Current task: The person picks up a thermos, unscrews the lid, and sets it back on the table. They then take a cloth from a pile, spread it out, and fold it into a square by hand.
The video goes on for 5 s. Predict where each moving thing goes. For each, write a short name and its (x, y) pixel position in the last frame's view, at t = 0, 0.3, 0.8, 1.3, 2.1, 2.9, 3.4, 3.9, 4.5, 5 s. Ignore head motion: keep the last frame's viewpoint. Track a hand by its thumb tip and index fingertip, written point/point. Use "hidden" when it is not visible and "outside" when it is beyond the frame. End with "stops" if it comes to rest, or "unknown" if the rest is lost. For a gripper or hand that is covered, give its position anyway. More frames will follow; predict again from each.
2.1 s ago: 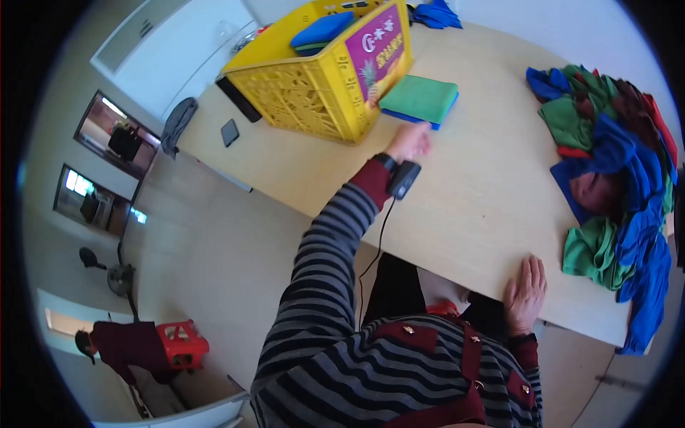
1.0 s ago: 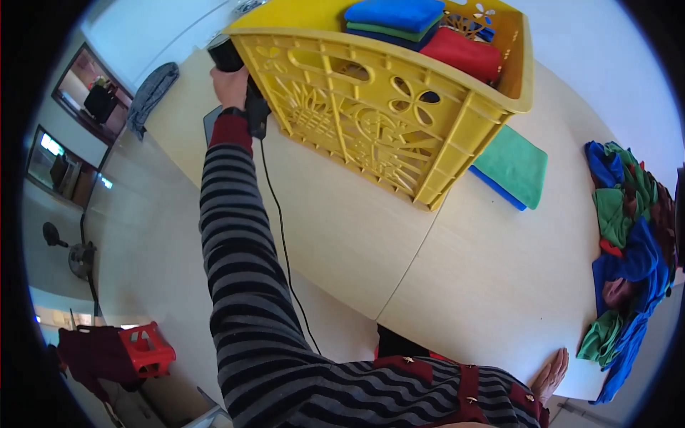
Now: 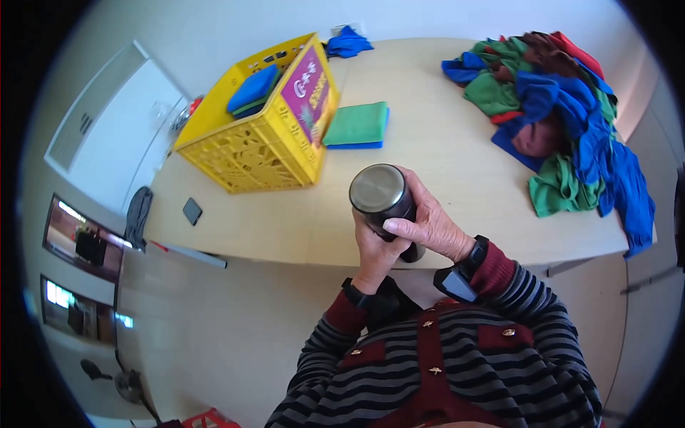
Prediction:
black thermos: (394, 219) (442, 209) (450, 211) (451, 209) (451, 208) (448, 212) (446, 214) (464, 196) (566, 283) (589, 297)
black thermos lid with steel top: (379, 192) (451, 180) (474, 182) (470, 178) (472, 182) (469, 176) (473, 191) (379, 205) (352, 253) (350, 260)
left hand: (418, 230)/(376, 193) (466, 219)/(425, 182) (463, 213)/(477, 154) (465, 195)/(457, 155) (470, 205)/(460, 152) (475, 190)/(438, 164) (475, 214)/(463, 168) (381, 197)/(359, 173) (345, 247)/(336, 233) (341, 251)/(333, 239)
right hand: (384, 227)/(383, 165) (439, 228)/(455, 162) (439, 224)/(445, 167) (430, 218)/(449, 171) (432, 225)/(454, 175) (430, 227)/(452, 178) (428, 228)/(451, 183) (458, 236)/(484, 166) (612, 266)/(644, 217) (621, 261)/(663, 208)

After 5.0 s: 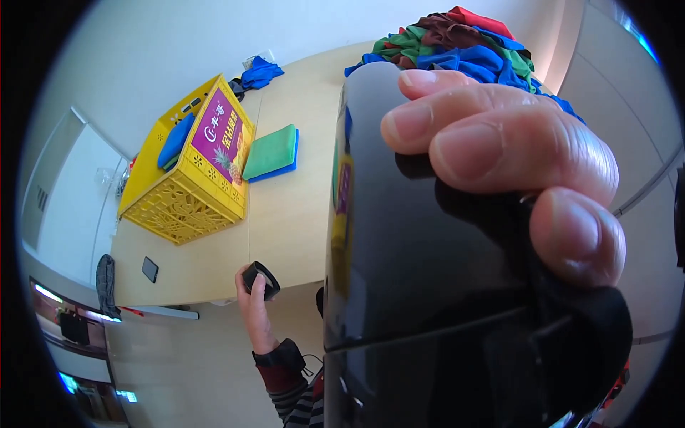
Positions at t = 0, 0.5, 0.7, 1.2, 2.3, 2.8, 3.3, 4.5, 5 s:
black thermos: (439, 267) (456, 257) (459, 250) (452, 242) (344, 209) (339, 207) (347, 204) (343, 208) (346, 212)
black thermos lid with steel top: (261, 280) (262, 281) (261, 282) (263, 281) (329, 189) (329, 183) (334, 181) (336, 186) (327, 190)
left hand: (258, 274)/(253, 265) (260, 276)/(253, 267) (261, 275)/(254, 266) (264, 275)/(255, 267) (337, 207)/(329, 159) (346, 210)/(334, 153) (337, 198)/(307, 138) (342, 219)/(335, 154) (337, 214)/(335, 156)
right hand: (412, 217)/(427, 114) (426, 213)/(456, 109) (426, 203)/(454, 94) (409, 196)/(435, 76) (331, 236)/(337, 183) (332, 230)/(340, 178) (336, 229)/(345, 177) stops

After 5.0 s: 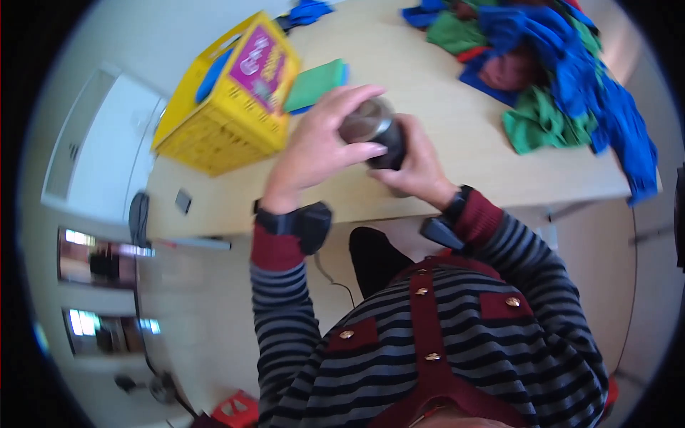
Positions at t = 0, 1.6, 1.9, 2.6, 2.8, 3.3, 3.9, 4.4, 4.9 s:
black thermos: (387, 150) (177, 174) stops
black thermos lid with steel top: (367, 121) (157, 166) stops
green cloth: (542, 121) (542, 121) (542, 121) (542, 121) (533, 122) (576, 124) (673, 192) (656, 260) (600, 86)
left hand: (377, 151)/(379, 84) (168, 161)/(160, 171) (174, 172)/(167, 167) (254, 196)/(258, 199) (291, 194)/(296, 197) (325, 182)/(328, 185) (346, 179)/(348, 182) (358, 171)/(360, 175) (339, 186)/(343, 188)
right hand: (374, 170)/(392, 117) (472, 89)/(471, 86) (491, 96)/(493, 97) (558, 128)/(564, 121) (554, 128)/(557, 119) (630, 81)/(626, 80) unknown

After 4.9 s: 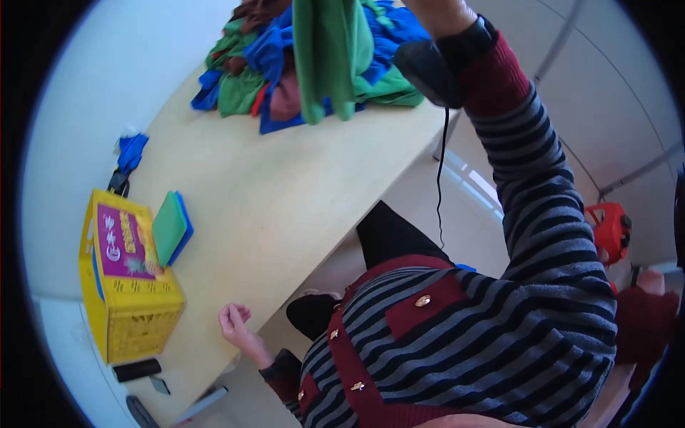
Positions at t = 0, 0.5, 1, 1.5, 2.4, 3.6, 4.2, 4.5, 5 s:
green cloth: (330, 53) (262, 216) (250, 210) (216, 264) (254, 272) (211, 222) (252, 246) (253, 250) (259, 256)
left hand: (230, 307)/(235, 306) (252, 295)/(254, 293) (279, 267)/(268, 263) (142, 269)/(143, 264) (171, 301)/(171, 303) (112, 328)/(111, 334) (207, 366)/(206, 364) (208, 364)/(205, 361) (218, 379)/(216, 377)
right hand: outside (323, 263)/(319, 260) (276, 258)/(270, 253) (169, 254)/(172, 252) (216, 249)/(221, 247) (296, 51)/(293, 51) (352, 154)/(344, 155) (345, 150)/(337, 151) (361, 162)/(352, 164)

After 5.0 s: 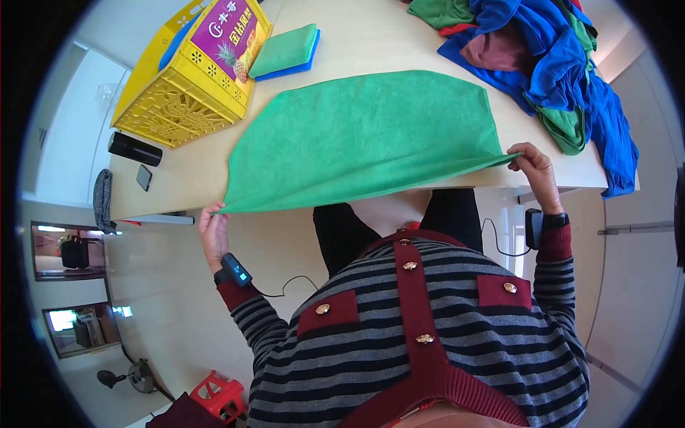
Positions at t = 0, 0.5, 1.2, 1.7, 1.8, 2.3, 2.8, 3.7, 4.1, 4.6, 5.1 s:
green cloth: (366, 139) (367, 144) (376, 158) (375, 136) (373, 136) (379, 102) (382, 68) (410, 40) (405, 108) (397, 114) (385, 115)
left hand: (214, 212)/(215, 209) (313, 135)/(318, 123) (371, 130)/(372, 90) (386, 185)/(385, 166) (385, 203)/(380, 183) (328, 188)/(322, 181) (181, 113)/(170, 106) (258, 57)/(262, 49) (389, 179)/(394, 165) (355, 165)/(351, 159) (306, 140)/(305, 141)
right hand: (518, 154)/(512, 149) (415, 129)/(402, 122) (380, 127)/(355, 112) (385, 91)/(368, 87) (384, 72)/(367, 68) (423, 9)/(410, 6) outside (514, 88)/(507, 76) (413, 179)/(408, 173) (448, 144)/(442, 136) (464, 122)/(460, 112)

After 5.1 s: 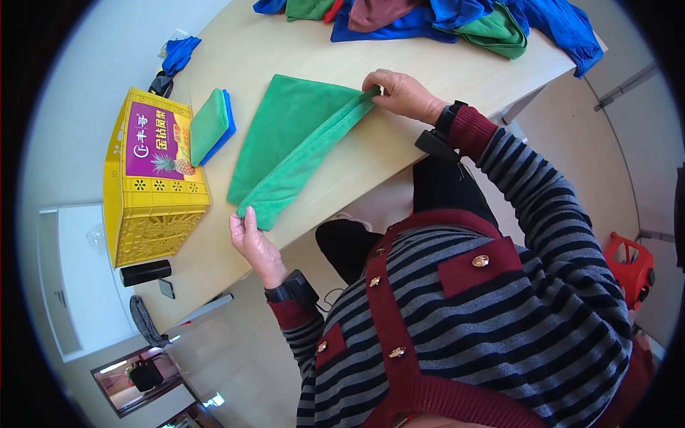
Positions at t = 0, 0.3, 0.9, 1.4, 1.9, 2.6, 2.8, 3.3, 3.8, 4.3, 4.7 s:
green cloth: (298, 144) (294, 148) (293, 148) (290, 150) (269, 145) (282, 136) (278, 129) (293, 127) (298, 101) (323, 131) (326, 132)
left hand: (248, 208)/(248, 208) (248, 212)/(249, 213) (251, 215)/(251, 215) (234, 223)/(234, 225) (177, 233)/(175, 227) (143, 246)/(143, 234) (143, 251)/(144, 239) (151, 183)/(154, 176) (226, 194)/(222, 186) (277, 228)/(274, 222) (330, 278)/(333, 281)
right hand: (378, 98)/(368, 91) (376, 98)/(361, 88) (378, 104)/(372, 101) (368, 112)/(366, 108) (342, 53)/(333, 47) outside outside outside (390, 87)/(380, 86) (414, 146)/(412, 143) (477, 186)/(474, 183)

